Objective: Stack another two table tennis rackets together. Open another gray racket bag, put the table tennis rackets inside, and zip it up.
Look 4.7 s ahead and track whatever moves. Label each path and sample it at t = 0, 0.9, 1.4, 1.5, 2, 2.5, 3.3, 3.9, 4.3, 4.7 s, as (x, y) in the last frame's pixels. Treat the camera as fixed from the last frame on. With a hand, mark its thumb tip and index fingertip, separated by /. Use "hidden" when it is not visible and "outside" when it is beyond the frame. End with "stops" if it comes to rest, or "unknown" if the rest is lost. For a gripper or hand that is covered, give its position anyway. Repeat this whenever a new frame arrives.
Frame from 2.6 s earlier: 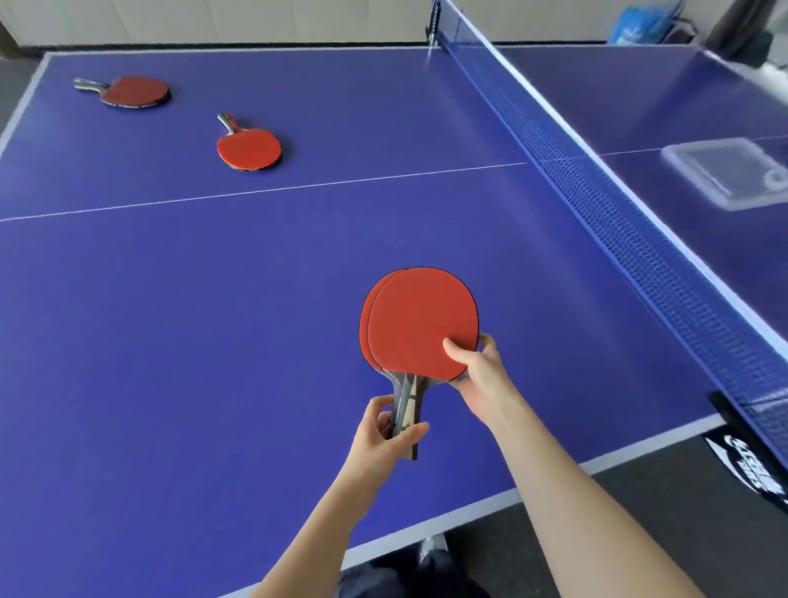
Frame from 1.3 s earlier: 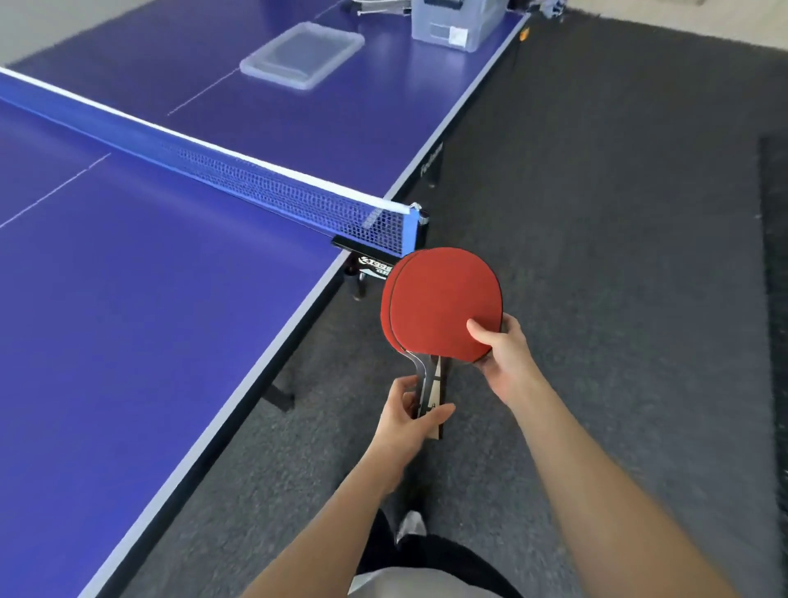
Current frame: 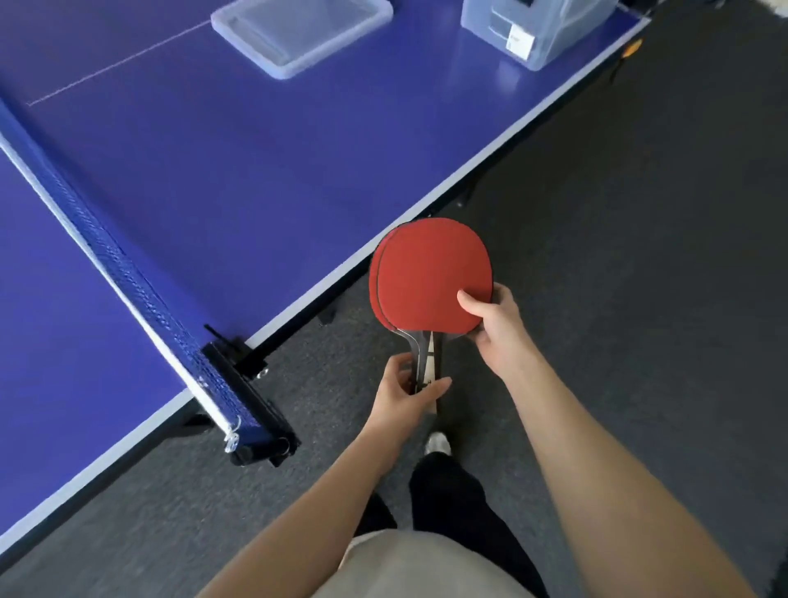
stacked pair of red table tennis rackets: (431, 286) (227, 199) (196, 221) (198, 225) (201, 236) (201, 235) (195, 236) stops
left hand: (448, 376)/(423, 355) (275, 239)/(254, 247) (238, 251)/(219, 250) (239, 254)/(221, 257) (245, 263)/(228, 275) (245, 261)/(225, 276) (277, 184)/(253, 166) (403, 132)/(382, 124) (547, 75)/(525, 62) outside
right hand: (457, 292)/(473, 281) (246, 187)/(260, 179) (211, 209)/(224, 197) (210, 212)/(223, 203) (215, 217)/(225, 213) (215, 215)/(227, 207) (313, 165)/(313, 145) (435, 119)/(433, 101) (585, 71)/(585, 54) outside

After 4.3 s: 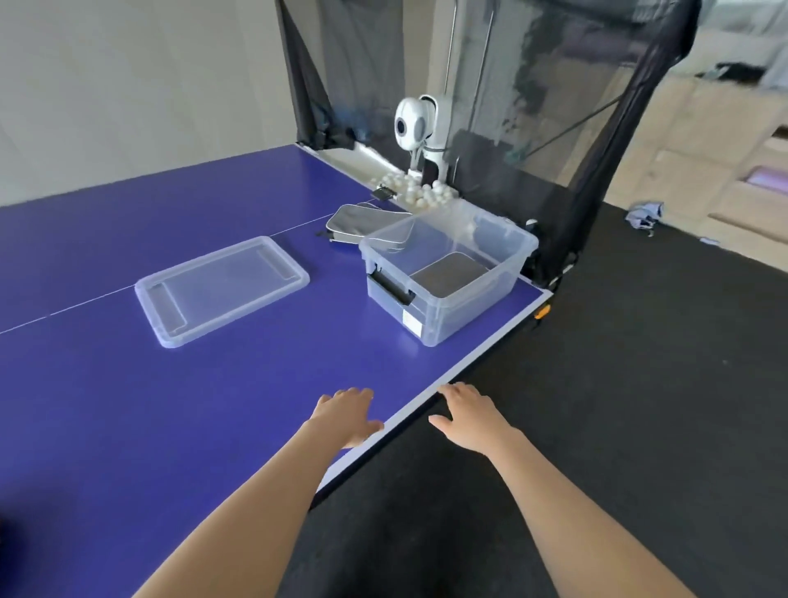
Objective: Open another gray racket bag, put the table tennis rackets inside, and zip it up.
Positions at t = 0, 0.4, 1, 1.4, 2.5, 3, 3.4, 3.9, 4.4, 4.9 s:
gray zippered racket bag: (368, 223) (368, 223) (368, 223) (368, 223) (376, 227) (367, 205) (374, 172) (377, 196) (344, 294) (241, 371)
left hand: (383, 418)/(371, 388) (424, 318)/(412, 299) (406, 228)/(386, 219) (401, 212)/(381, 212) (362, 227)/(356, 246) (343, 200)/(337, 212) (350, 161)/(343, 166) (356, 181)/(337, 185) (312, 299)/(290, 296) (202, 387)/(148, 390)
right hand: (429, 412)/(438, 383) (480, 327)/(488, 306) (459, 226)/(459, 214) (438, 197)/(436, 192) (385, 209)/(387, 208) (376, 189)/(377, 191) (383, 153)/(383, 154) (386, 173)/(383, 169) (352, 260)/(347, 249) (275, 337)/(269, 320)

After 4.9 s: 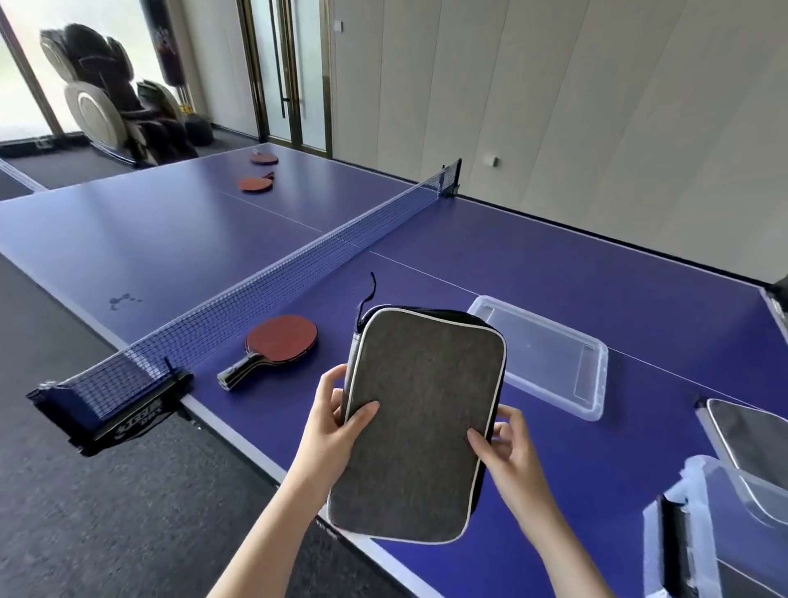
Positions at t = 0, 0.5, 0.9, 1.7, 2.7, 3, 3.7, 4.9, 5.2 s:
gray zippered racket bag: (416, 423) (380, 313) (370, 283) (380, 271) (415, 274) (407, 274) (403, 267) (420, 239) (421, 241)
left hand: (379, 403)/(362, 370) (360, 311)/(358, 280) (373, 291)/(380, 265) (383, 278)/(389, 264) (397, 262)/(392, 249) (388, 248)/(393, 250) (388, 237)/(389, 236) (394, 240)/(381, 252) (395, 247)/(382, 260)
right hand: (468, 432)/(480, 415) (454, 276)/(451, 269) (394, 247)/(406, 247) (424, 251)/(423, 253) (516, 260)/(513, 261) (503, 249)/(499, 241) (508, 246)/(507, 249) (450, 320)/(452, 324) (435, 322)/(435, 326)

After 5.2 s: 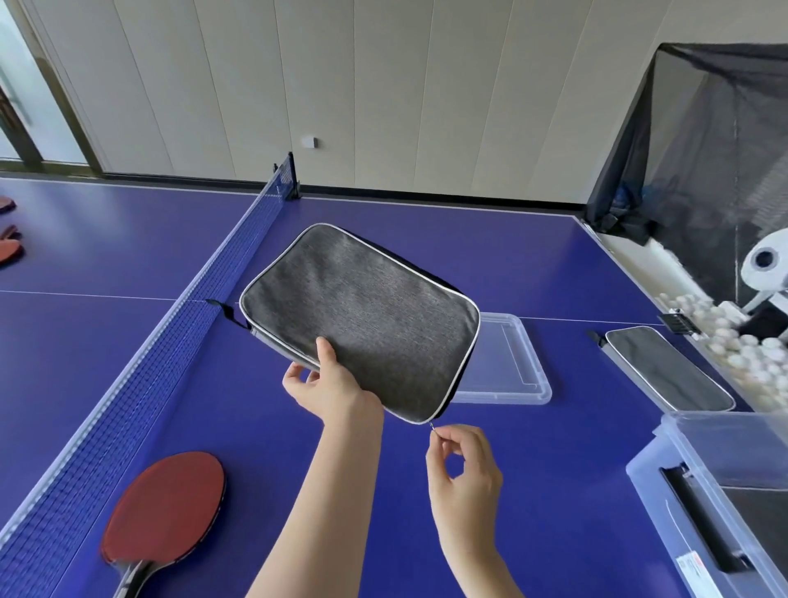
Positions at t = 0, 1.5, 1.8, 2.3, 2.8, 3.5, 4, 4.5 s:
gray zippered racket bag: (361, 321) (424, 477) (447, 460) (452, 487) (435, 538) (428, 538) (421, 536) (421, 536)
left hand: (323, 337)/(308, 359) (388, 446)/(359, 431) (490, 483)/(457, 443) (407, 484)/(406, 456) (311, 539)/(316, 522) (398, 545)/(371, 515) (395, 538)/(376, 517) (153, 495)/(133, 485)
right hand: (438, 435)/(433, 433) (480, 448)/(476, 477) (475, 459)/(464, 462) (488, 473)/(490, 493) (545, 526)/(544, 533) (463, 542)/(468, 518) (460, 533)/(470, 525) (314, 501)/(321, 484)

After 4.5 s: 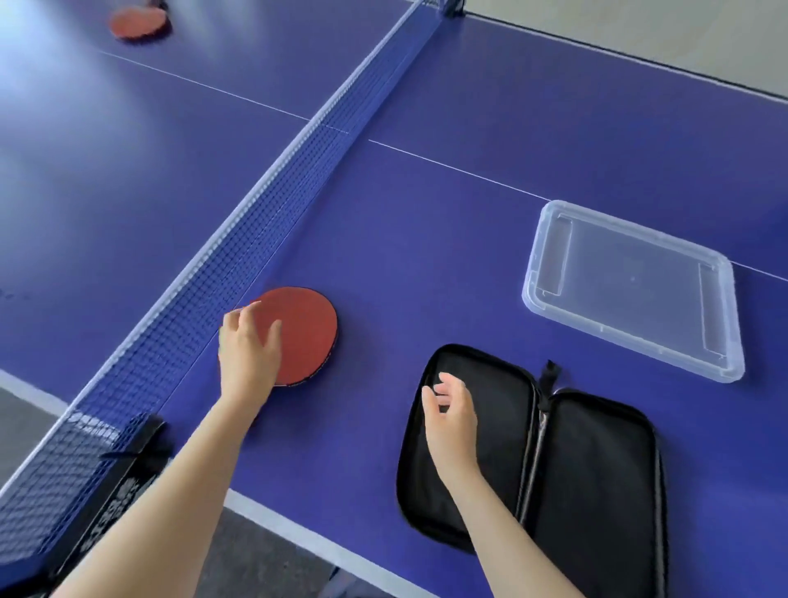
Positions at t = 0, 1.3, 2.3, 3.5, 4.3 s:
stacked pair of red table tennis rackets: (291, 340) (310, 336) (610, 475) (613, 472) (635, 486)
left hand: (275, 323)/(258, 306) (281, 321)/(266, 318) (572, 451)/(546, 446) (579, 456)/(550, 447) (611, 579)/(604, 582)
right hand: (427, 389)/(436, 374) (363, 329)/(371, 321) (675, 480)/(674, 468) (663, 468)/(660, 461) (630, 579)/(616, 566)

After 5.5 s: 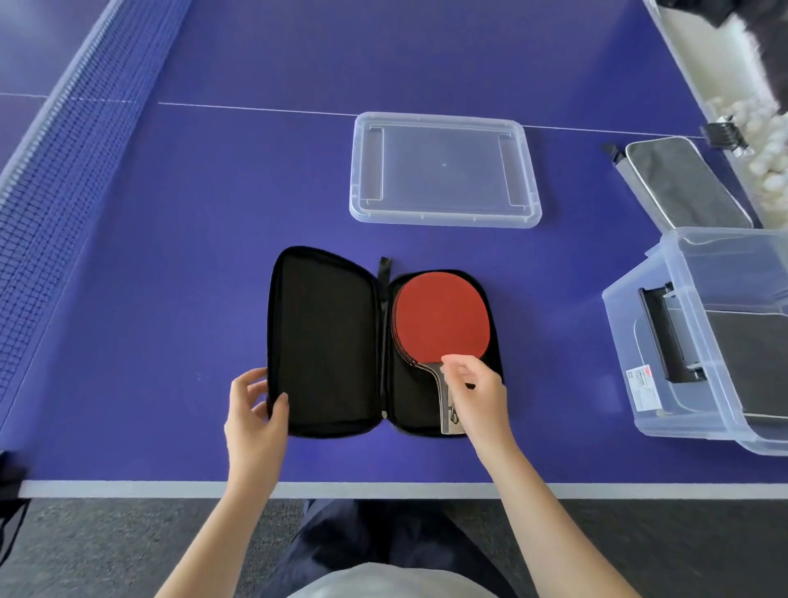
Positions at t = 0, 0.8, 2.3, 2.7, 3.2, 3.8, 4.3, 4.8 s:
gray zippered racket bag: (376, 345) (440, 338) (443, 347) (448, 293) (435, 270) (371, 200) (338, 156) (318, 152)
left hand: (282, 394)/(270, 373) (403, 378)/(385, 349) (425, 324)/(402, 329) (430, 264)/(402, 259) (409, 238)/(359, 213) (337, 176)/(280, 188) (304, 136)/(254, 171) (278, 129)/(228, 162)
right hand: (449, 362)/(442, 355) (491, 334)/(487, 315) (485, 336)/(484, 336) (499, 282)/(495, 279) (487, 247)/(480, 249) (500, 268)/(498, 272) (371, 253)/(386, 278) (385, 263)/(385, 289)

